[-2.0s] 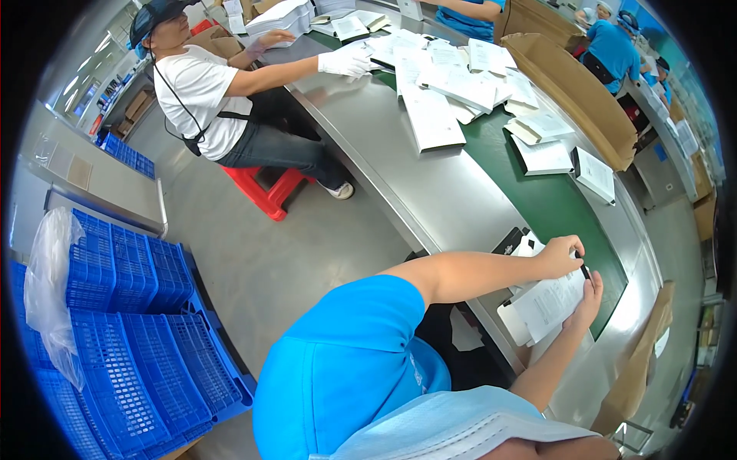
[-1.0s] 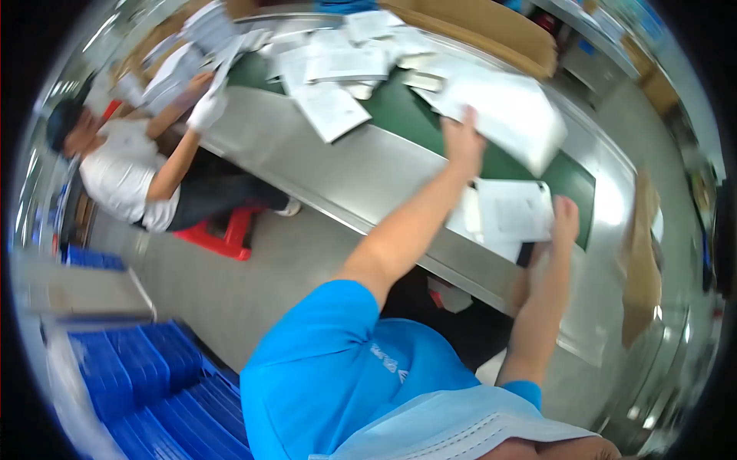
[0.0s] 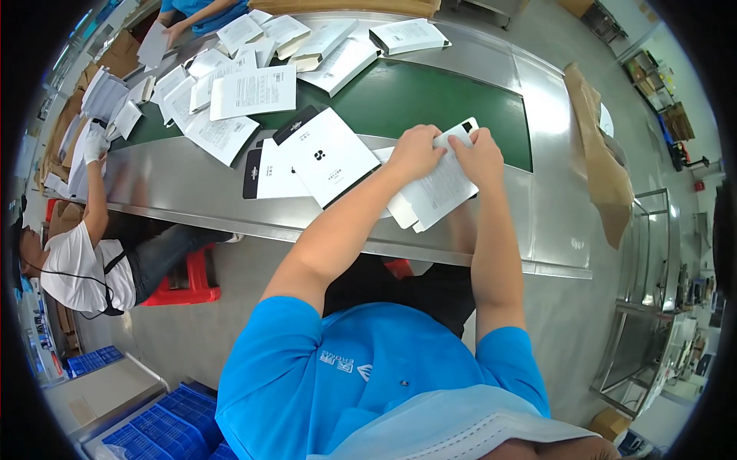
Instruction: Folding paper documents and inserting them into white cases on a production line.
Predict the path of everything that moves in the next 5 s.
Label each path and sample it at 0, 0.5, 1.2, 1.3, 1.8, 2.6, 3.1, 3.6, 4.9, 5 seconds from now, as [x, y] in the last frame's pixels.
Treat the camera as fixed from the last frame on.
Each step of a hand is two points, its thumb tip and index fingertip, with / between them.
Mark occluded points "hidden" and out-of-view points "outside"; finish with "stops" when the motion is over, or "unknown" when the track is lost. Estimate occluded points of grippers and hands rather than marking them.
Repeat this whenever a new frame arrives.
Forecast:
white printed carton with black flaps: [438, 181] [459, 177] [447, 140] [444, 145] [437, 162] [437, 185] [436, 186] [437, 186] [260, 67] [260, 67]
white printed carton with black flaps: [386, 161] [386, 161] [386, 161] [386, 161] [386, 161] [386, 161] [386, 161] [386, 161] [434, 177] [435, 172]
left hand: [445, 149]/[438, 137] [471, 178]/[456, 148] [441, 114]/[429, 90] [439, 111]/[423, 84] [431, 113]/[419, 110] [431, 123]/[432, 123] [430, 113]/[429, 129] [430, 114]/[429, 132] [437, 147]/[433, 136] [440, 138]/[437, 128]
right hand: [454, 137]/[475, 136] [486, 128]/[490, 136] [488, 123]/[498, 104] [485, 125]/[493, 103] [465, 129]/[465, 119] [465, 134]/[461, 129] [463, 125]/[459, 132] [469, 134]/[460, 130] [506, 129]/[508, 125] [508, 126]/[513, 121]

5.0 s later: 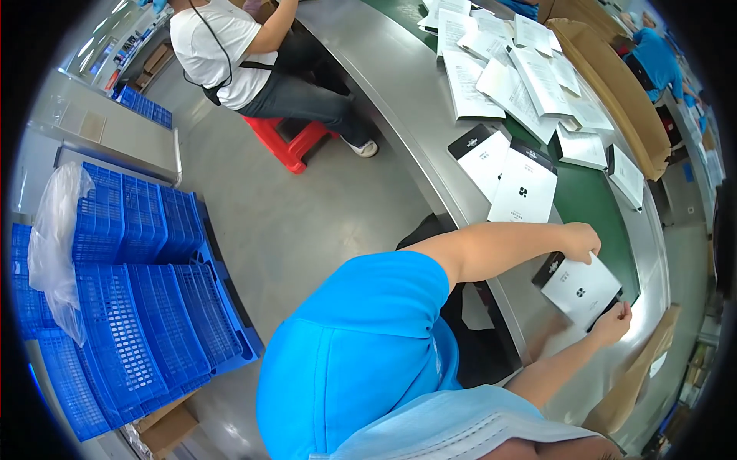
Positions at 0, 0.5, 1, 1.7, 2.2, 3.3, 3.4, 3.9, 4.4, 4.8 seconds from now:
white printed carton with black flaps: [579, 289] [596, 318] [597, 278] [555, 298] [589, 276] [548, 288] [547, 289] [556, 283] [397, 41] [397, 41]
white printed carton with black flaps: [524, 187] [524, 187] [524, 187] [524, 187] [524, 187] [524, 187] [524, 187] [524, 187] [524, 187] [546, 234]
left hand: [587, 265]/[590, 256] [611, 282]/[612, 289] [593, 245]/[595, 236] [578, 295]/[593, 270] [603, 254]/[609, 235] [590, 246]/[588, 244] [589, 246]/[587, 245] [597, 252]/[586, 252] [595, 199]/[588, 178] [581, 230]/[583, 202]
right hand: [619, 302]/[623, 302] [621, 298]/[625, 295] [621, 298]/[619, 283] [593, 279]/[591, 272] [610, 279]/[620, 277] [598, 277]/[601, 268] [598, 279]/[598, 270] [611, 277]/[602, 275] [596, 272]/[598, 271] [586, 269]/[590, 267]

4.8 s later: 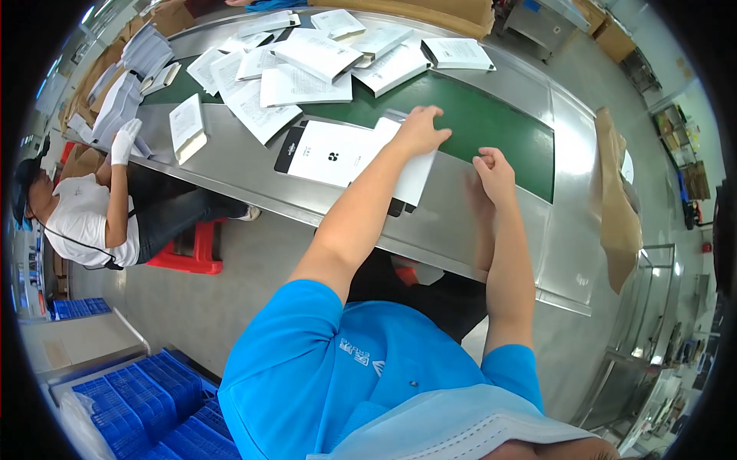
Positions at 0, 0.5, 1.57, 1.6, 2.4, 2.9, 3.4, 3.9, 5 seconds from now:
white printed carton with black flaps: [405, 167] [432, 177] [468, 196] [468, 197] [477, 170] [471, 169] [466, 188] [459, 202] [184, 127]
left hand: [444, 133]/[429, 110] [436, 132]/[438, 119] [478, 171]/[465, 168] [478, 176]/[466, 170] [478, 150]/[476, 140] [470, 130]/[461, 113] [470, 131]/[470, 130] [464, 140]/[462, 144] [419, 97]/[410, 90]
right hand: [478, 158]/[483, 153] [476, 170]/[468, 149] [495, 162]/[499, 163] [494, 163]/[496, 164] [498, 145]/[508, 142] [501, 150]/[512, 132] [500, 149]/[497, 150] [495, 155]/[489, 152] [493, 150]/[493, 151]

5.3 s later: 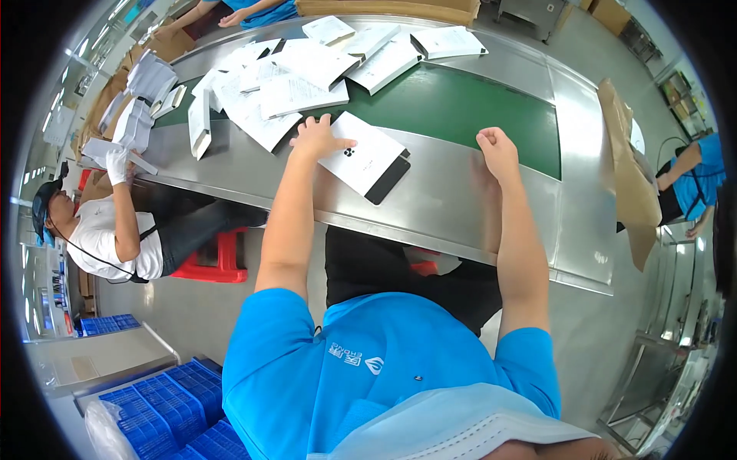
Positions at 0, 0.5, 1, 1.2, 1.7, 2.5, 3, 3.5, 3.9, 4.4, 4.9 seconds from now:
white printed carton with black flaps: [359, 154] [457, 181] [470, 106] [469, 126] [465, 177] [461, 151] [463, 173] [461, 183] [461, 184] [460, 187] [463, 157]
left hand: [354, 143]/[328, 115] [456, 134]/[455, 105] [442, 112]/[440, 109] [448, 116]/[445, 117] [471, 162]/[461, 148] [456, 116]/[445, 101] [455, 119]/[455, 122] [455, 128]/[453, 129] [456, 121]/[449, 135] [451, 115]/[451, 136] [462, 140]/[454, 141]
right hand: [481, 135]/[483, 135] [468, 153]/[467, 133] [492, 135]/[484, 136] [493, 131]/[498, 128] [486, 146]/[486, 144] [492, 133]/[494, 117] [489, 130]/[486, 128] [485, 138]/[482, 135] [489, 137]/[480, 131] [488, 134]/[479, 137] [531, 134]/[526, 132]

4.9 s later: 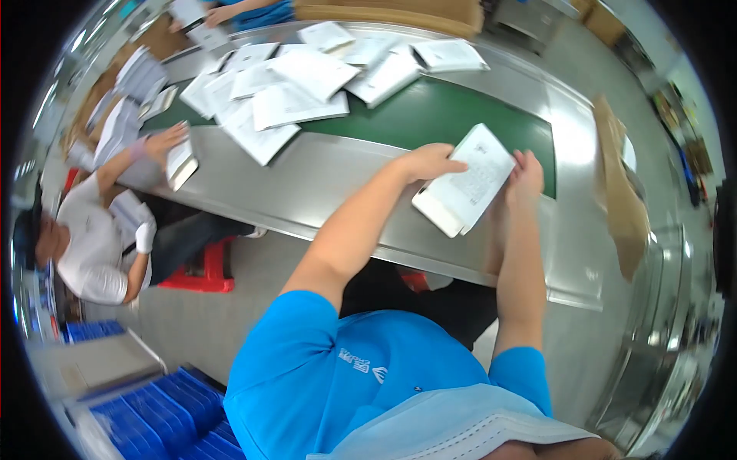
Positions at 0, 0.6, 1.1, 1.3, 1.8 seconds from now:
white printed carton with black flaps: [466, 181] [148, 163] stops
left hand: [461, 158]/[451, 158] [457, 136]/[443, 117] [444, 133]/[433, 117] [428, 121]/[418, 110] [341, 104]/[341, 102]
right hand: [527, 151]/[522, 149] [502, 150]/[501, 148] [491, 152]/[491, 153] stops

